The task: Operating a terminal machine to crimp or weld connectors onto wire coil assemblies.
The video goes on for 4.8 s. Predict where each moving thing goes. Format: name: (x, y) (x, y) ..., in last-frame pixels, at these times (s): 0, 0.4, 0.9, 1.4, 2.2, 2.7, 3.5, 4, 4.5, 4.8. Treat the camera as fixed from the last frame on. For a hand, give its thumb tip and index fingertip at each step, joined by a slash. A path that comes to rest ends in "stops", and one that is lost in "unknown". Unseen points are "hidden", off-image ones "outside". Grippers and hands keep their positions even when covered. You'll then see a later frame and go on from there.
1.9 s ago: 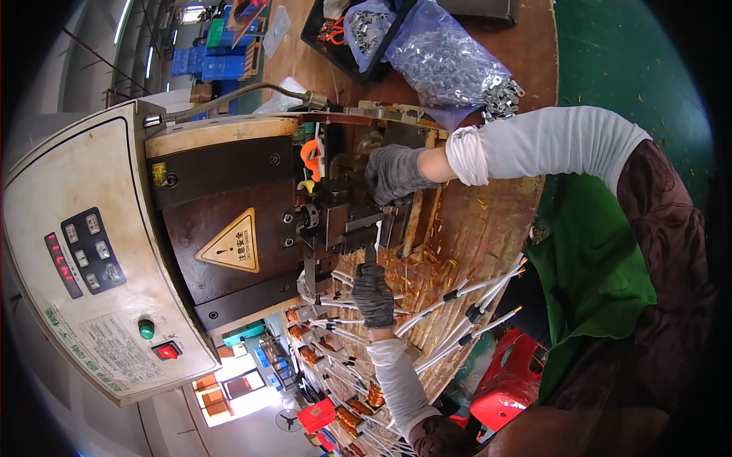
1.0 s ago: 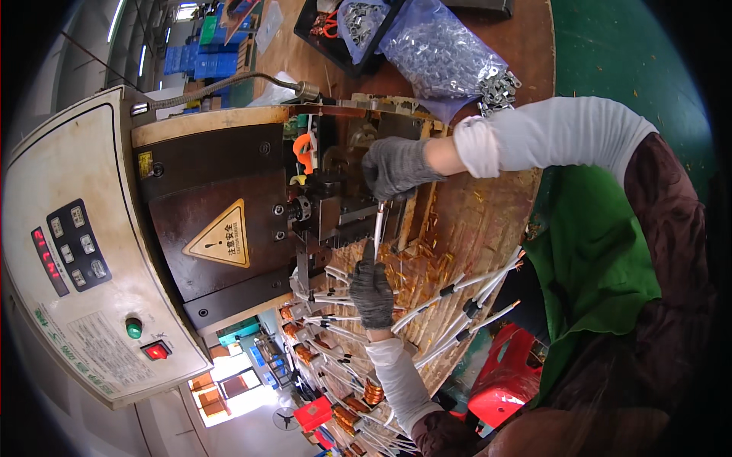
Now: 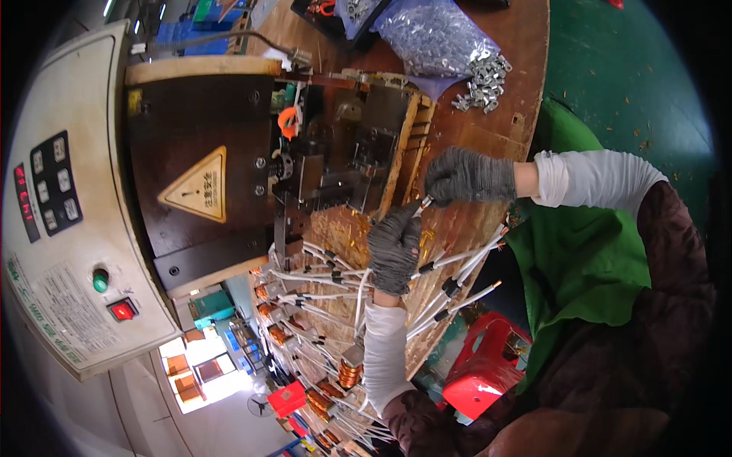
copper coil assembly with white sleeved leads: (350, 368) (372, 344) (350, 371) stops
left hand: (410, 222)/(414, 203) (226, 308)/(224, 296) (302, 266)/(302, 259) (428, 238)/(425, 230) (426, 221)/(429, 206) (434, 232)/(444, 217) (429, 216)/(428, 200) (422, 211)/(422, 197) (417, 210)/(416, 197) (417, 209)/(415, 196)
right hand: (429, 198)/(431, 202) (443, 177)/(451, 188) (483, 207)/(485, 199) (452, 214)/(446, 205) (463, 177)/(461, 163) (468, 217)/(478, 210) (459, 106)/(446, 92) (445, 120)/(432, 107) (439, 190)/(433, 187) (436, 193)/(430, 191)

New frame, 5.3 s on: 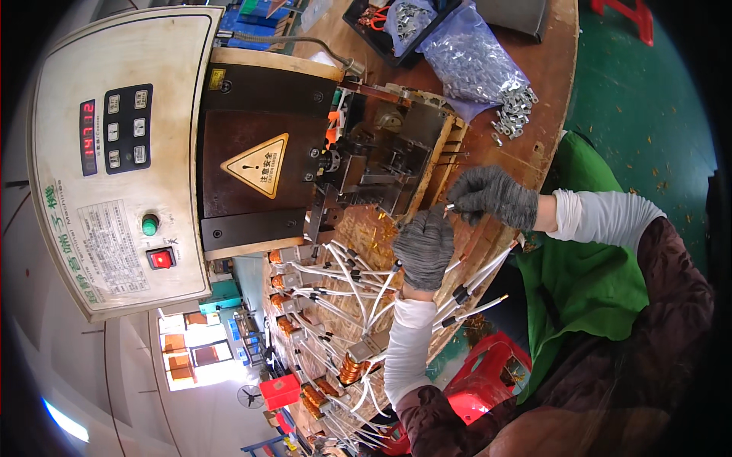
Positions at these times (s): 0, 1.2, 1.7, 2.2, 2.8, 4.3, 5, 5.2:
silver ring terminal: (451, 207) (454, 205) (457, 210) (457, 211) (458, 211) (389, 190) stops
left hand: (440, 219)/(439, 204) (448, 217)/(449, 205) (450, 225)/(446, 204) (451, 228)/(445, 212) (442, 228)/(448, 210) (373, 234)/(372, 215) stops
right hand: (459, 205)/(452, 200) (465, 200)/(462, 192) (466, 206)/(461, 201) (468, 204)/(464, 203) (468, 206)/(461, 203) (402, 170)/(400, 172) stops

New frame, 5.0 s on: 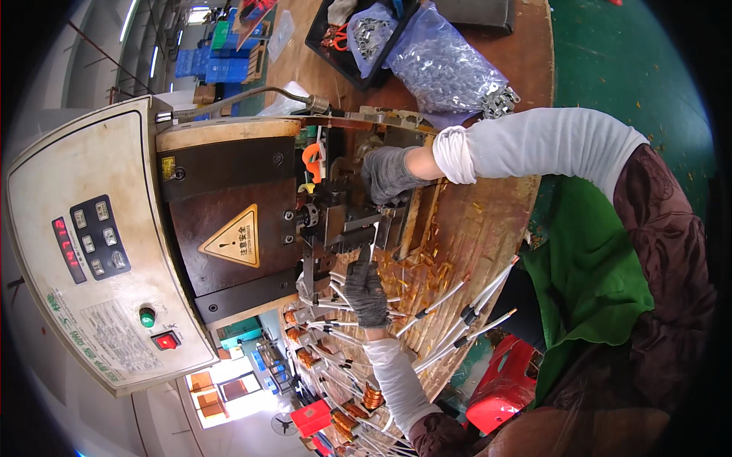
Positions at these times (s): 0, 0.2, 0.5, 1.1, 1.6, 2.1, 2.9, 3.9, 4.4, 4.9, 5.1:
copper coil assembly with white sleeved leads: (373, 394) (373, 395) (372, 395) (372, 395) (397, 367) (374, 392) (375, 389) (375, 387) (376, 390) (377, 395) (380, 400)
silver ring terminal: (379, 219) (378, 220) (379, 221) (412, 217) hidden hidden hidden hidden hidden hidden hidden
left hand: (368, 269)/(365, 250) (369, 269)/(367, 251) (369, 268)/(368, 251) (389, 281)/(387, 263) (278, 315)/(270, 311) (353, 308)/(344, 301) (433, 291)/(431, 282) (423, 288)/(423, 280) (483, 294)/(481, 283) (467, 276)/(466, 264) (471, 271)/(470, 257)
right hand: (387, 201)/(392, 204) (387, 200)/(391, 201) (387, 200)/(388, 201) (405, 213)/(403, 212) (433, 195)/(433, 194) (495, 217)/(494, 213) (448, 276)/(459, 274) (440, 268)/(453, 264) (461, 211)/(480, 209) (487, 268)/(484, 250) (479, 254)/(487, 239)

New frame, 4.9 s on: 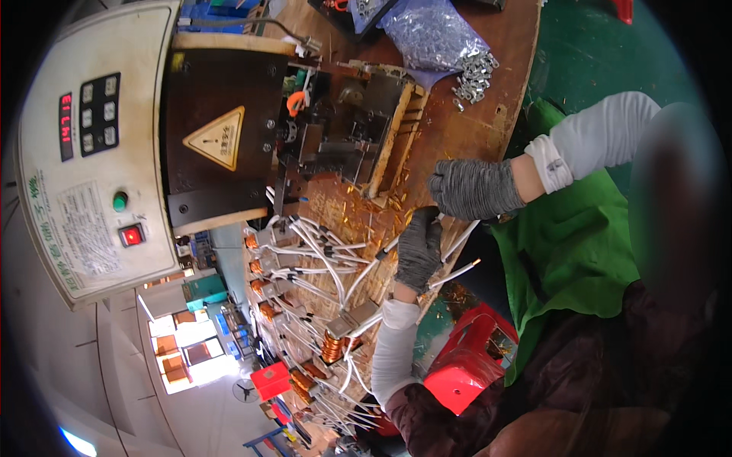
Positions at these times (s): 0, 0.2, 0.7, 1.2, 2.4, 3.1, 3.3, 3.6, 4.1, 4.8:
left hand: (434, 223)/(434, 212) (438, 216)/(438, 203) (437, 213)/(440, 200) (430, 208)/(433, 197) (412, 185)/(414, 175) (411, 185)/(415, 178) (411, 184)/(415, 178) (411, 184)/(416, 178) (411, 188)/(414, 179) (385, 209)/(382, 193)
right hand: (454, 213)/(452, 195) (447, 202)/(456, 189) (448, 180)/(461, 167) (451, 190)/(443, 180) (460, 100)/(443, 92) (410, 159)/(404, 159) (411, 162)/(404, 161) (411, 164)/(405, 164) (416, 165)/(411, 164) (401, 158)/(397, 159)

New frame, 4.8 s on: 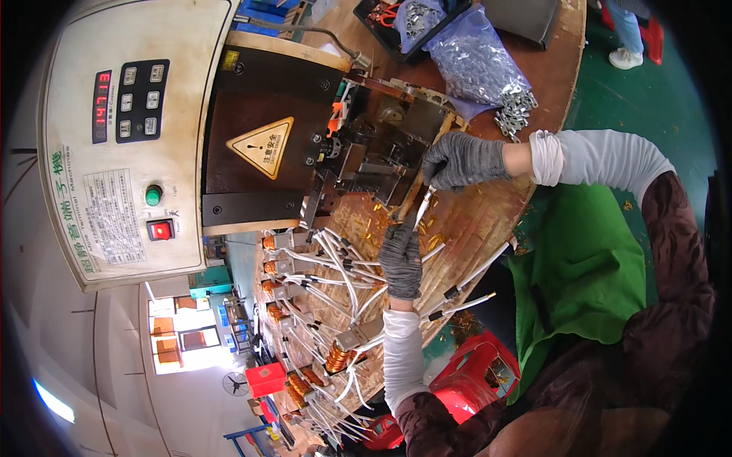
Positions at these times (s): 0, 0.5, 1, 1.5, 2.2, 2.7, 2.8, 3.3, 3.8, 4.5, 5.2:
silver ring terminal: (431, 190) (404, 174) (397, 175) (387, 178) hidden hidden hidden hidden (406, 179) hidden hidden
left hand: (412, 233)/(411, 217) (387, 218)/(387, 206) (377, 213)/(377, 200) (374, 213)/(373, 206) (372, 214)/(370, 208) (373, 214)/(371, 206) (374, 214)/(371, 206) (373, 213)/(371, 204) (390, 219)/(388, 202) (312, 227)/(302, 220) (442, 228)/(443, 213)
right hand: (436, 186)/(431, 186) (409, 171)/(404, 169) (402, 168)/(396, 166) (395, 163)/(390, 161) (393, 163)/(389, 160) (395, 162)/(392, 160) (392, 163)/(396, 158) (394, 162)/(393, 161) (410, 168)/(409, 160) (492, 151)/(494, 155) (471, 204)/(465, 195)

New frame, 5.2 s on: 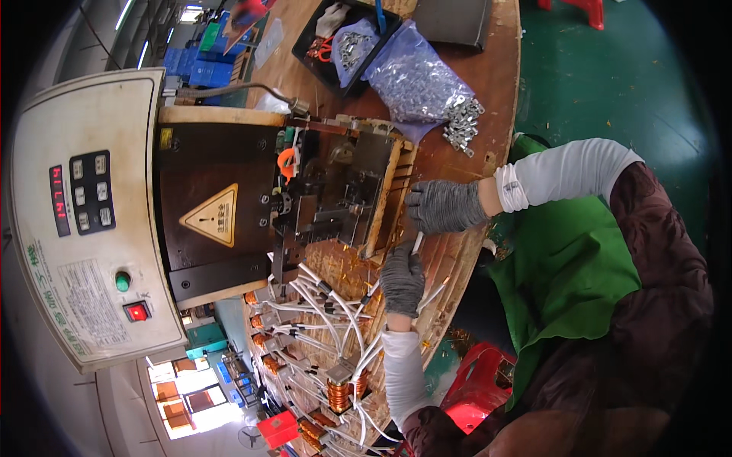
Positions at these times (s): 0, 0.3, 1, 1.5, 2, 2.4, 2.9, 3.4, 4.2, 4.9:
silver ring terminal: hidden hidden hidden (427, 202) (414, 215) (416, 217) (417, 218) (417, 216) (360, 213) (348, 222)
left hand: (413, 255)/(411, 241) (426, 247)/(426, 229) (416, 245)/(411, 226) (410, 241)/(405, 225) (413, 240)/(410, 227) (415, 239)/(412, 227) (412, 236)/(413, 221) (411, 251)/(403, 231) (350, 259)/(345, 239) (338, 259)/(334, 247)
right hand: (437, 225)/(429, 217) (440, 227)/(443, 217) (458, 148)/(455, 131) (433, 196)/(428, 193) (415, 206)/(404, 209) (418, 211)/(407, 213) (421, 208)/(412, 212) (420, 210)/(412, 207) (361, 204)/(356, 203) (354, 203)/(350, 204)

